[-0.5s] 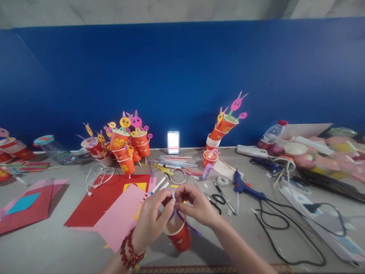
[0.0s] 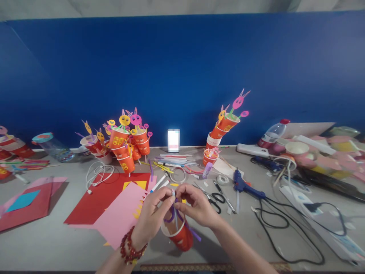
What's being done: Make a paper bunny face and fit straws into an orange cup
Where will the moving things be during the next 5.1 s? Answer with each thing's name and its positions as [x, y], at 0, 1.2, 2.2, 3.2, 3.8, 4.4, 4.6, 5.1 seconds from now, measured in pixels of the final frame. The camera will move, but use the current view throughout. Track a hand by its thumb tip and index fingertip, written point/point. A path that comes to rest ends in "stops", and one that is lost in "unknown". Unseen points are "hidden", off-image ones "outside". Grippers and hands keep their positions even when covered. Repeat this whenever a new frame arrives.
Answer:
orange paper cup: [180, 234] [170, 231] [175, 233] [176, 213] [173, 206] stops
bundle of purple and pale straws: [174, 206] [172, 207] [173, 208] [168, 191] [166, 184] stops
left hand: [174, 196]/[171, 206] [171, 195]/[169, 205] [171, 200]/[171, 203] [165, 185]/[167, 183] [170, 185]/[170, 182] [170, 186]/[172, 186] [171, 186]/[172, 186] [170, 185]/[174, 182]
right hand: [175, 204]/[178, 201] [174, 201]/[178, 204] [173, 202]/[177, 202] [178, 215]/[174, 200] [174, 207]/[172, 193] [174, 208]/[173, 192] [174, 207]/[174, 192] [176, 206]/[175, 191]

